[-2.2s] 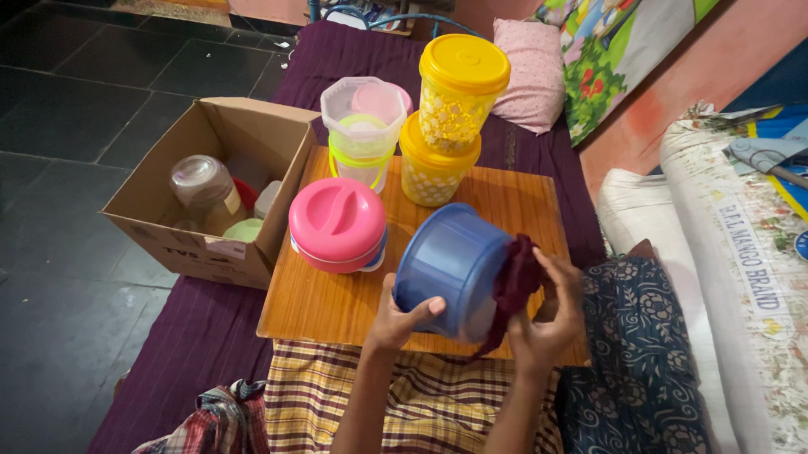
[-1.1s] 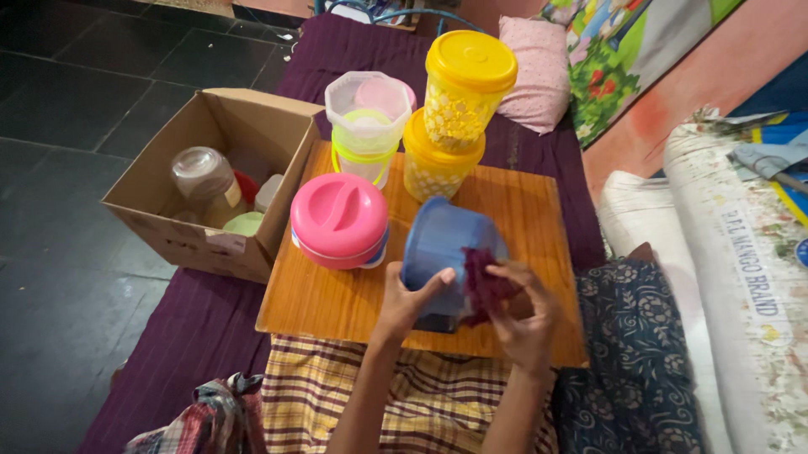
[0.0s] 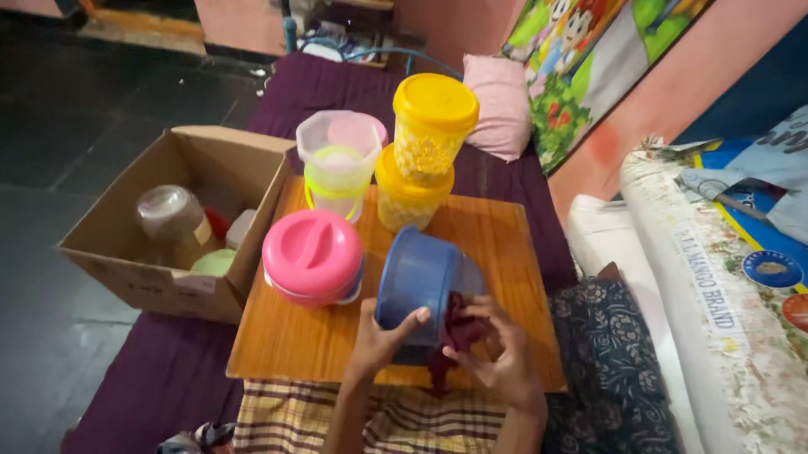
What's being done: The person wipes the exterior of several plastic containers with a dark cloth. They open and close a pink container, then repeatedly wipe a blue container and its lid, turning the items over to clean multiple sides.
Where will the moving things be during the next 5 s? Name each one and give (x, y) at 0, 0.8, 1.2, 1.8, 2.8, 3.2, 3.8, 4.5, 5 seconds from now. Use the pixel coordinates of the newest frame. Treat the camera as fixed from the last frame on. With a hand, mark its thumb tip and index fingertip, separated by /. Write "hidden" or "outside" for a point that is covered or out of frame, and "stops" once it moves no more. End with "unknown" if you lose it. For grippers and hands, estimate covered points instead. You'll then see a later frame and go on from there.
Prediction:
blue plastic container: (423, 284) (425, 311) (419, 323) (424, 327) (417, 288) (421, 280) (440, 279) (433, 284) (434, 282)
dark maroon cloth: (458, 330) (478, 308) (477, 316) (484, 321) (449, 309) (446, 312) (447, 329) (444, 336) (447, 337)
left hand: (425, 318)/(421, 316) (413, 337)/(412, 318) (403, 344)/(413, 321) (403, 325)/(409, 316) (403, 295)/(410, 304) (397, 293)/(404, 303) (432, 311)/(431, 295) (426, 315)/(426, 298) (427, 297)/(428, 309)
right hand: (452, 354)/(463, 325) (471, 310)/(487, 286) (475, 308)/(485, 284) (477, 318)/(488, 292) (453, 332)/(458, 304) (452, 331)/(459, 300) (449, 327)/(463, 303) (453, 333)/(453, 305) (457, 336)/(453, 310)

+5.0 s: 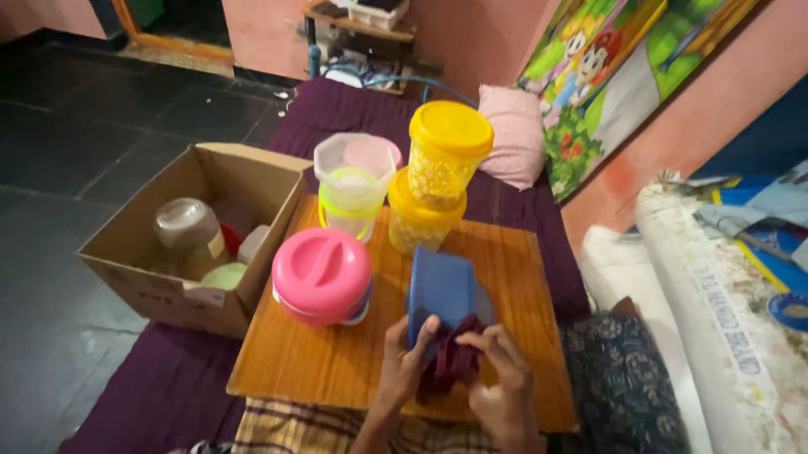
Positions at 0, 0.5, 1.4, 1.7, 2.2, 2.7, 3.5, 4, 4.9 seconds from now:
blue plastic container: (442, 296) (456, 281) (424, 299) (410, 290) (425, 309) (433, 300) (415, 321) (429, 286) (476, 295)
dark maroon cloth: (454, 356) (465, 337) (459, 334) (452, 320) (455, 327) (424, 334) (492, 344) (462, 345) (468, 310)
left hand: (434, 311)/(434, 324) (441, 335)/(448, 334) (418, 328)/(415, 326) (421, 324)/(417, 320) (436, 338)/(424, 334) (394, 311)/(387, 326) (331, 293)/(365, 297) (412, 313)/(406, 287) (443, 336)/(459, 300)
right hand: (464, 355)/(461, 328) (472, 342)/(483, 320) (482, 340)/(476, 312) (445, 352)/(472, 308) (465, 349)/(474, 313) (424, 378)/(431, 330) (486, 353)/(497, 327) (465, 356)/(472, 332) (455, 368)/(462, 315)

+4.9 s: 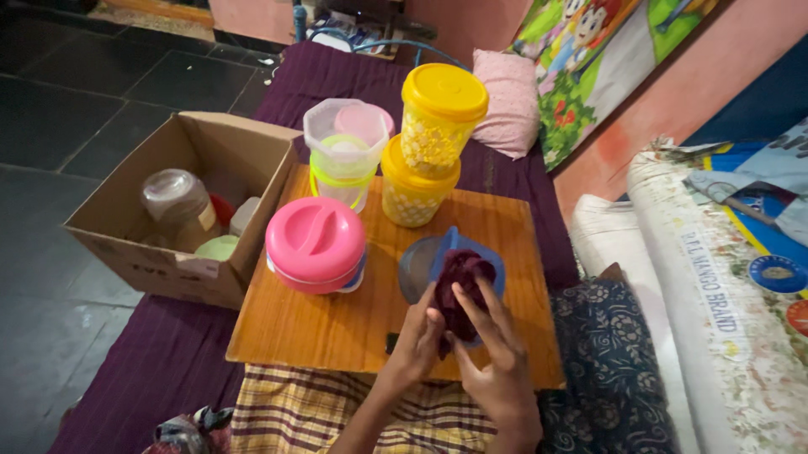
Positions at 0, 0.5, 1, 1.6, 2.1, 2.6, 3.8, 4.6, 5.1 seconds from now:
blue plastic container: (467, 275) (448, 266) (451, 301) (480, 290) (459, 291) (436, 263) (430, 287) (413, 301) (448, 320)
dark maroon cloth: (460, 288) (474, 287) (475, 275) (392, 336) (485, 295) (429, 293) (464, 315) (504, 344) (469, 313)
translucent blue round lid: (428, 270) (428, 270) (428, 270) (428, 270) (428, 270) (428, 270) (428, 270) (487, 307) (491, 305)
left hand: (436, 314)/(451, 281) (422, 311)/(428, 291) (426, 297)/(429, 297) (418, 312)/(425, 302) (429, 291)/(438, 294) (401, 280)/(409, 286) (391, 288)/(388, 316) (428, 304)/(408, 314) (427, 302)/(422, 305)
right hand: (448, 342)/(453, 292) (476, 306)/(484, 292) (472, 301)/(481, 279) (406, 357)/(417, 334) (495, 306)/(506, 284) (437, 321)/(440, 267) (454, 304)/(468, 291) (517, 330)/(528, 314) (472, 327)/(463, 291)

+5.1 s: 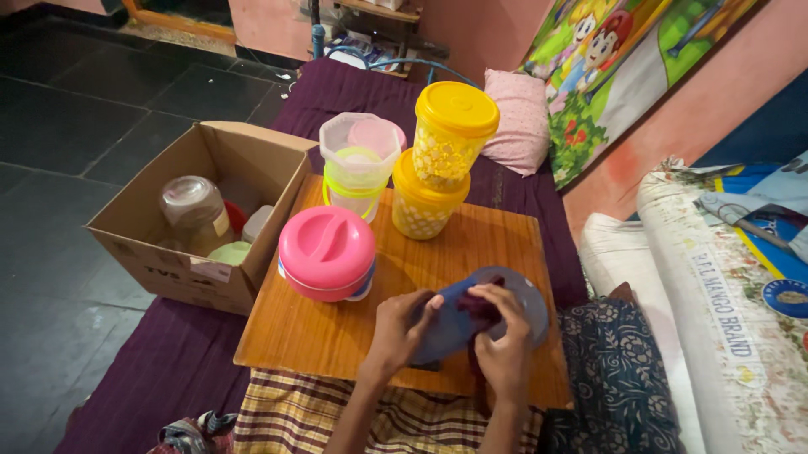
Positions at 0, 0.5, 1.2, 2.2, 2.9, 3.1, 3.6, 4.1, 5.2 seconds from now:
blue plastic container: (460, 318) (450, 324) (440, 322) (452, 323) (453, 313) (441, 302) (451, 312) (435, 267) (455, 304)
dark maroon cloth: (481, 311) (441, 329) (476, 314) (471, 294) (502, 311) (507, 312) (503, 317) (486, 345) (454, 310)
left hand: (440, 298)/(435, 302) (425, 294)/(428, 300) (401, 271)/(398, 303) (442, 304)/(438, 310) (445, 297)/(429, 300) (442, 289)/(425, 297) (385, 276)/(390, 309) (389, 284)/(387, 295) (419, 300)/(426, 270)
right hand: (483, 326)/(476, 290) (445, 329)/(448, 287) (489, 303)/(495, 285) (470, 311)/(473, 294) (496, 302)/(518, 294) (506, 304)/(517, 301) (503, 306)/(512, 292) (480, 339)/(483, 328) (453, 317)/(462, 288)

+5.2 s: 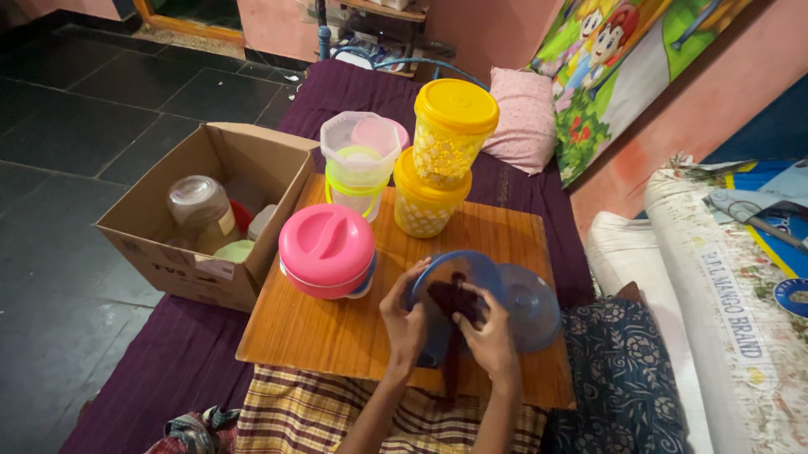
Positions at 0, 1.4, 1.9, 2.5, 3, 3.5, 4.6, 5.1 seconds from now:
blue plastic container: (454, 300) (446, 305) (451, 303) (453, 310) (450, 304) (450, 308) (440, 311) (448, 314)
dark maroon cloth: (454, 306) (436, 312) (432, 304) (440, 310) (436, 309) (444, 311) (487, 291) (495, 303)
left hand: (419, 296)/(425, 266) (410, 303)/(419, 263) (416, 305)/(429, 268) (419, 310)/(437, 273) (421, 314)/(441, 278) (436, 309)/(444, 277) (417, 307)/(438, 274) (429, 318)/(458, 287)
right hand: (453, 314)/(462, 286) (441, 319)/(449, 299) (417, 291)/(425, 276) (435, 312)/(438, 306) (421, 292)/(427, 286) (438, 307)/(444, 295) (482, 295)/(495, 286) (482, 297)/(503, 283)

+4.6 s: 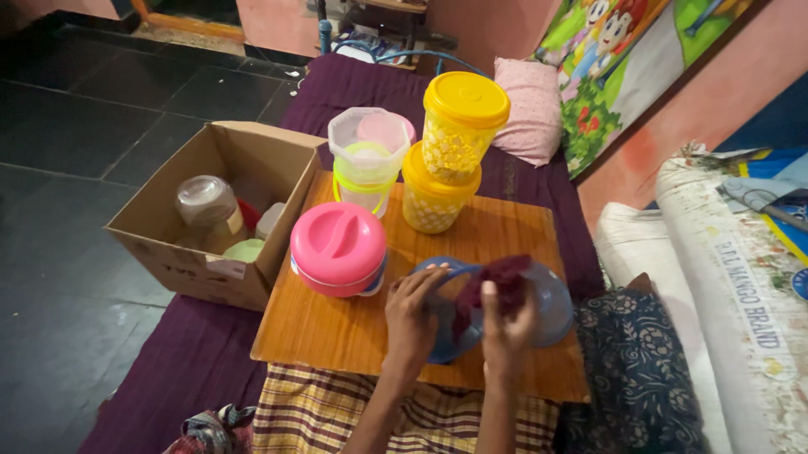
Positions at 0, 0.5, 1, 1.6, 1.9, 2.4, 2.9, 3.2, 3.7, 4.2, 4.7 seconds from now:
blue plastic container: (448, 309) (457, 312) (460, 313) (457, 314) (447, 301) (449, 298) (438, 274) (438, 285) (447, 287) (496, 306) (474, 303)
dark maroon cloth: (495, 288) (503, 299) (439, 294) (453, 308) (460, 317) (439, 327) (443, 296) (442, 318) (438, 325) (501, 328) (484, 306)
left hand: (424, 306)/(445, 272) (437, 317)/(466, 285) (423, 296)/(428, 261) (428, 309)/(444, 271) (424, 303)/(436, 269) (418, 305)/(433, 268) (416, 307)/(425, 277) (405, 322)/(406, 309) (414, 326)/(407, 308) (458, 331)/(402, 242) (461, 351)/(408, 241)
right hand: (490, 292)/(502, 282) (489, 293)/(511, 279) (432, 293)/(446, 276) (446, 308)/(463, 310) (451, 329)/(466, 306) (445, 316)/(454, 288) (426, 327)/(419, 298) (428, 364)/(419, 309) (433, 369)/(416, 317) (495, 352)/(512, 318) (488, 327)/(498, 304)

